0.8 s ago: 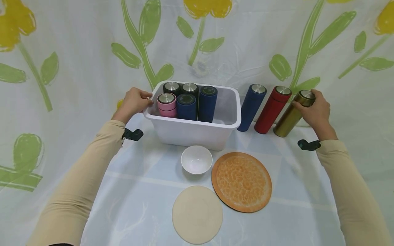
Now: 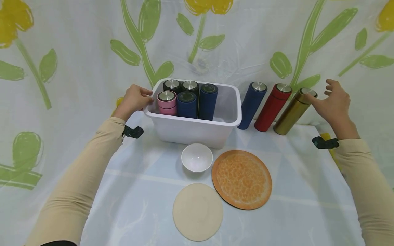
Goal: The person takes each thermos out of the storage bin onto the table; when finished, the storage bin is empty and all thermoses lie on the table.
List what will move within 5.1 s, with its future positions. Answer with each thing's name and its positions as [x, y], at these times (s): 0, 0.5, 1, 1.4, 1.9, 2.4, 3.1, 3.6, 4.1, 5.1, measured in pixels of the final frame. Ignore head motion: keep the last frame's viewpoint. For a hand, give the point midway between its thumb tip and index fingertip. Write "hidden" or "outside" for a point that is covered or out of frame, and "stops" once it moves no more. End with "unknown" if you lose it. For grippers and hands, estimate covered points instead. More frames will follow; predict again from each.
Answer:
right hand: [319, 86] [314, 86] [297, 90] [281, 89] [262, 92] [247, 94] [231, 92] [223, 92] [215, 91] [204, 91]

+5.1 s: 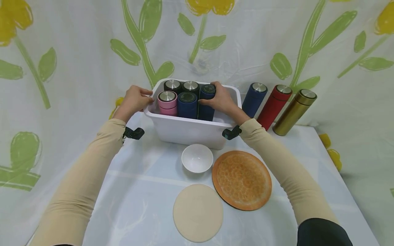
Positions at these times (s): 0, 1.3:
blue thermos with black lid: [207, 105] [216, 104]
right hand: [204, 91] [213, 92]

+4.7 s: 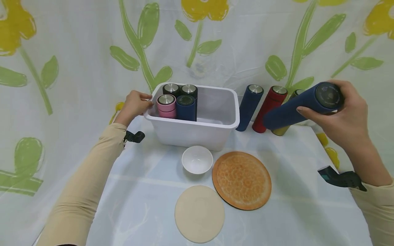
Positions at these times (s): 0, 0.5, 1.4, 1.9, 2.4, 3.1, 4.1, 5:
blue thermos with black lid: [299, 108] hidden [325, 117] [322, 119] [317, 120] [315, 120] [310, 118] [310, 118]
right hand: [310, 96] [325, 99] [338, 104] [338, 105] [330, 105] [324, 105] [325, 101] [335, 90]

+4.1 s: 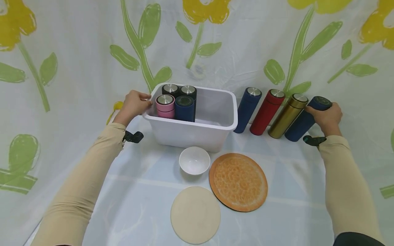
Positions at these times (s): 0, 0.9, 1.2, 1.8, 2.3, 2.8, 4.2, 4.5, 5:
right hand: [321, 105] [331, 95] [333, 92] [319, 87] [299, 88] [279, 92] [223, 108] [213, 111] [197, 109]

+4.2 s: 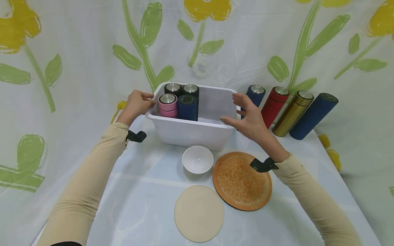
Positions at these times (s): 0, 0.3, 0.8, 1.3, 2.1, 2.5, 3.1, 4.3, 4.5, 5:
blue thermos with black lid: [187, 111] [187, 111] [187, 111] [187, 111] [188, 110] [189, 110] [195, 110] [218, 96] [223, 92] [243, 85]
right hand: [226, 106] [215, 109] [199, 108] [189, 105] [182, 105] [184, 106] [191, 104] [225, 81] [231, 77] [257, 70]

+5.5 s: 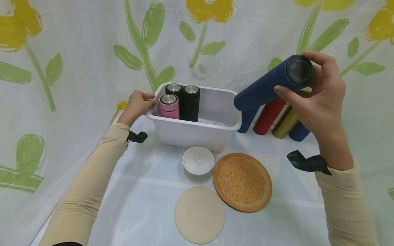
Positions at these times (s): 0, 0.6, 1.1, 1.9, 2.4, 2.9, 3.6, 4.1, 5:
blue thermos with black lid: [270, 85] [279, 97] [273, 111] [256, 126] [251, 127] stops
right hand: [290, 72] [298, 84] [283, 98] [261, 111] [257, 111] [256, 109] [259, 98] [253, 91] [220, 84]

